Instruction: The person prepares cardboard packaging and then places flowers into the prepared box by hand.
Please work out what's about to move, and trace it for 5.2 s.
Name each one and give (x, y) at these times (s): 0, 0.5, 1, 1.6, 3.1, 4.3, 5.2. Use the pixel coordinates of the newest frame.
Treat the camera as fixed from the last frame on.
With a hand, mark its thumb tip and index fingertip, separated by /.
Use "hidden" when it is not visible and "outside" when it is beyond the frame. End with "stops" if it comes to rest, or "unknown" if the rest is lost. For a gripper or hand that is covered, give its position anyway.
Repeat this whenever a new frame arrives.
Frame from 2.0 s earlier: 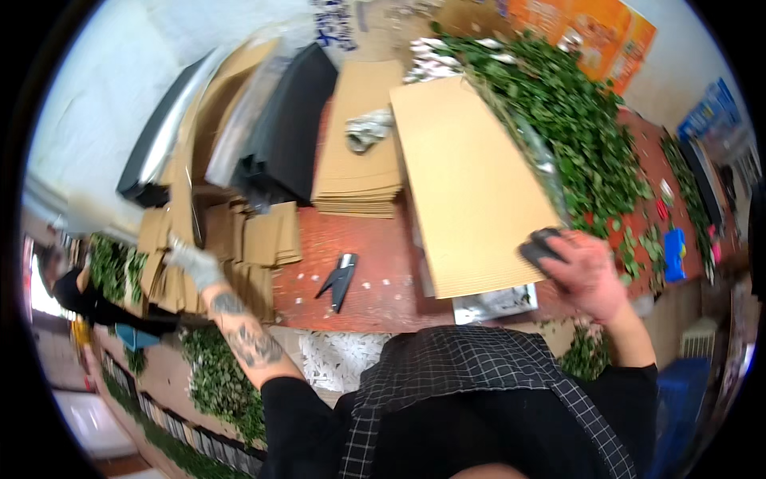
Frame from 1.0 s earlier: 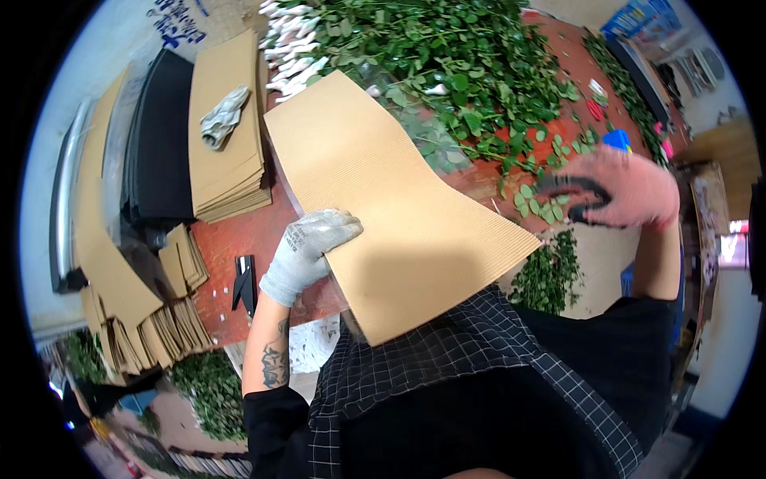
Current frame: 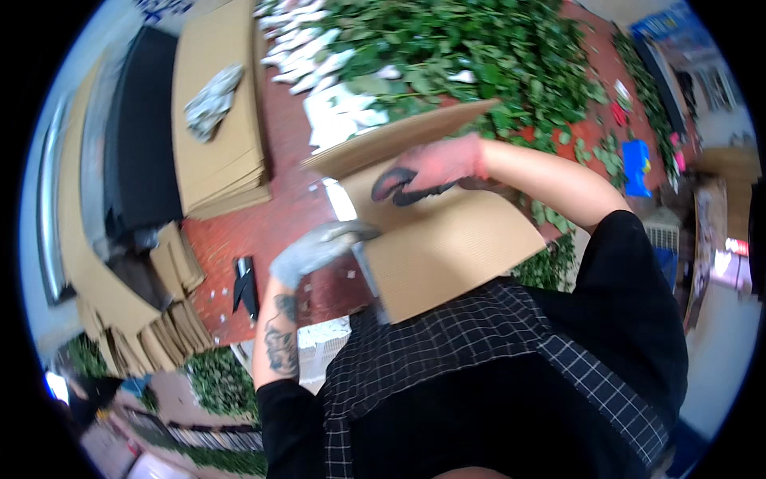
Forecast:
large corrugated cardboard sheet: (419, 210) (420, 204) (420, 209) (428, 225) (401, 245) (397, 182) (409, 214)
clear plastic wrapping sheet: (490, 187) (494, 197) (490, 177) hidden hidden (479, 180) (506, 200)
small cardboard insert: hidden hidden hidden hidden (231, 192) (382, 141) (453, 208)
left hand: (359, 239)/(375, 233) (401, 224)/(410, 222) (398, 228)/(405, 222) (373, 239)/(388, 241) (275, 233)/(192, 203) (357, 226)/(360, 233) (375, 240)/(375, 228)
right hand: (403, 201)/(381, 197) (504, 185)/(489, 185) (528, 175)/(504, 168) (418, 208)/(395, 198) (374, 259)/(323, 205) (420, 122)/(403, 95) (465, 189)/(447, 185)

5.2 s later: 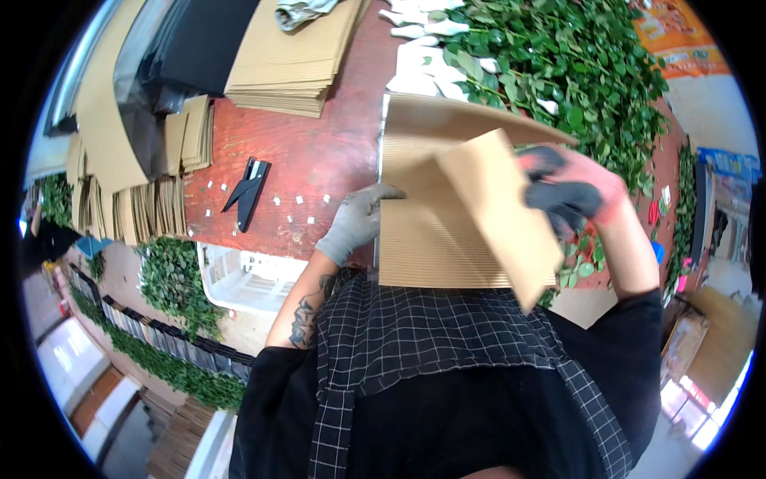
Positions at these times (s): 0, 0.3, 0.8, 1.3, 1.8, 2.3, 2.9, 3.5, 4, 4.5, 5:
large corrugated cardboard sheet: (440, 198) (451, 211) (448, 207) (437, 195) (437, 196) (437, 198) (454, 211) (446, 209) (428, 202) (422, 199) (460, 196)
clear plastic wrapping sheet: (536, 227) (539, 236) (539, 252) (531, 245) (524, 239) (517, 233) hidden hidden hidden (507, 228) (515, 208)
small cardboard insert: (503, 210) (438, 173) (427, 172) (413, 171) (415, 173) (416, 173) (418, 173) (412, 175) (412, 170) (408, 175) (425, 174)
leafy rose with white netted bud: hidden hidden hidden hidden hidden hidden hidden hidden hidden (511, 134) (651, 134)
left hand: (398, 206)/(401, 196) (399, 211)/(399, 201) (396, 222)/(394, 211) (381, 227)/(381, 210) (399, 202)/(410, 168) (388, 195)/(399, 165) (386, 201)/(384, 167) (385, 204)/(386, 164) (381, 210)/(384, 158) (370, 210)/(371, 159) (323, 166)/(324, 163)
right hand: (525, 198)/(504, 187) (452, 167)/(456, 168) (439, 170)/(444, 169) (430, 171)/(442, 181) (431, 170)/(442, 184) (461, 182)/(454, 182) (444, 193)/(449, 146) (439, 197)/(445, 152) (476, 224)/(457, 197) (483, 139)/(481, 127) (654, 151)/(664, 121)

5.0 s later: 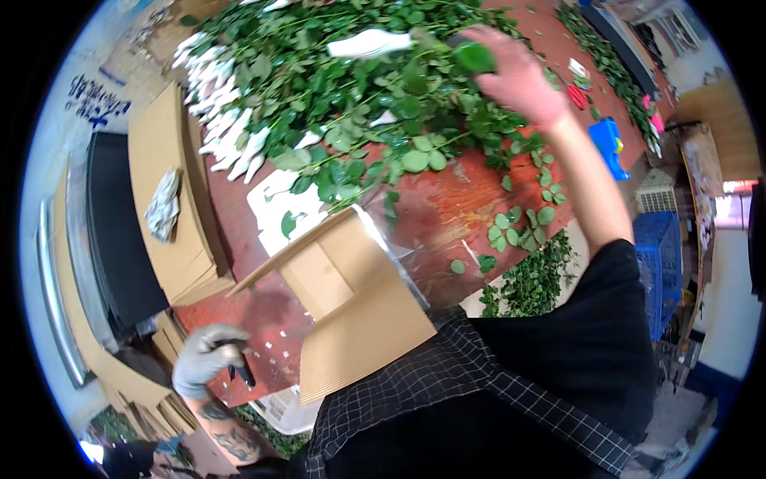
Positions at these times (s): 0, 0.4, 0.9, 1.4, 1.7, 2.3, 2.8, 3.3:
leafy rose with white netted bud: (461, 57) (385, 170) (395, 153) (460, 153) (483, 117) (346, 179) (443, 15) (351, 92)
left hand: (235, 351)/(242, 338) (279, 235)/(286, 214) (315, 232)/(317, 221) (295, 177)/(297, 184) (278, 188)/(287, 184) (277, 187)/(298, 177) (308, 207)/(317, 206) (233, 110)/(275, 119)
right hand: (481, 68)/(459, 29) (394, 165)/(370, 154) (410, 153)/(387, 136) (471, 162)/(456, 140) (496, 128)/(480, 94) (349, 189)/(324, 166) (444, 20)/outside (347, 102)/(325, 72)

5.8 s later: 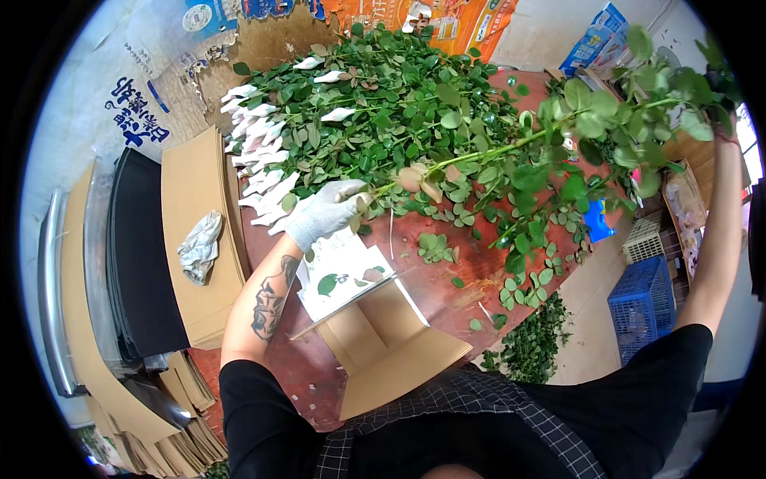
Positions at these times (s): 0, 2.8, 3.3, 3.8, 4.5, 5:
bunch of roses with white netted buds: hidden (373, 179) (432, 112) (408, 136) (376, 226) (417, 220)
left hand: (369, 200)/(365, 201) (324, 187)/(332, 185) (308, 219)/(305, 204) (304, 214)/(301, 213) (323, 226)/(337, 225) (295, 198)/(294, 192)

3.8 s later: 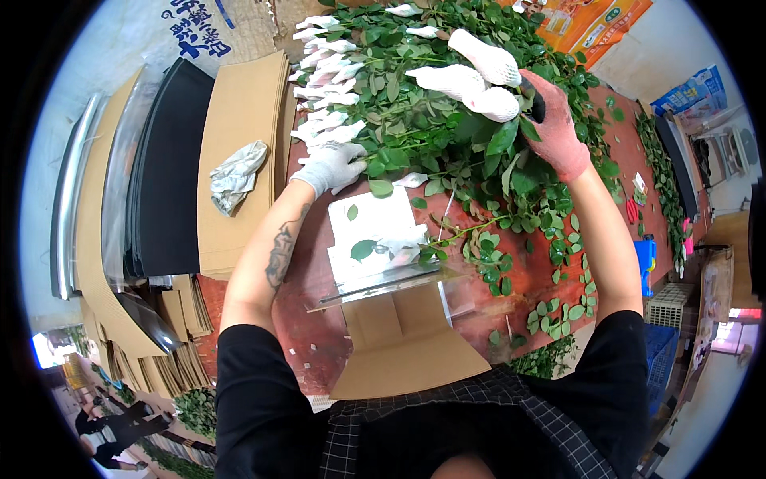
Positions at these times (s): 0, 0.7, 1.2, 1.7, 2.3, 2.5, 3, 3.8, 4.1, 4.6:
bunch of roses with white netted buds: (509, 126) (439, 208) (485, 217) (429, 167) (629, 111) (711, 126) (644, 92) (693, 171) (727, 179) (727, 222)
left hand: (362, 166)/(359, 164) (382, 191)/(397, 192) (358, 147)/(358, 140) (379, 164)/(384, 159) (312, 162)/(329, 148) (296, 195)/(315, 174) (446, 242)/(444, 185) (443, 204)/(441, 172) (402, 236)/(413, 204) (477, 186)/(480, 112)
right hand: (512, 109)/(513, 73) (449, 196)/(428, 169) (485, 223)/(467, 191) (432, 155)/(413, 120) (646, 92)/(651, 72) unknown

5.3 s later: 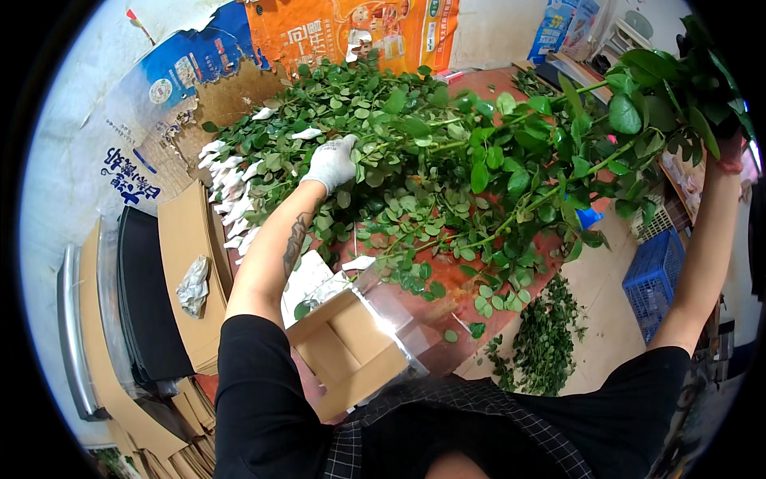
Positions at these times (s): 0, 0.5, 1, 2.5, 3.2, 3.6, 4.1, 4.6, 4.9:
bunch of roses with white netted buds: (598, 138) (591, 116) (600, 157) (639, 201) (651, 231) (675, 268) (697, 315) (624, 237) (399, 320)
leafy rose stem: (413, 138) (401, 129) (420, 163) (437, 115) (274, 40) (443, 174) (456, 177) hidden hidden
left hand: (350, 158)/(355, 140) (342, 151)/(339, 133) (378, 181)/(373, 142) (381, 142)/(368, 132) (286, 61)/(270, 66) (439, 163)/(432, 147) (436, 184)/(426, 180) (302, 124)/(292, 100) (200, 337)/(200, 313)

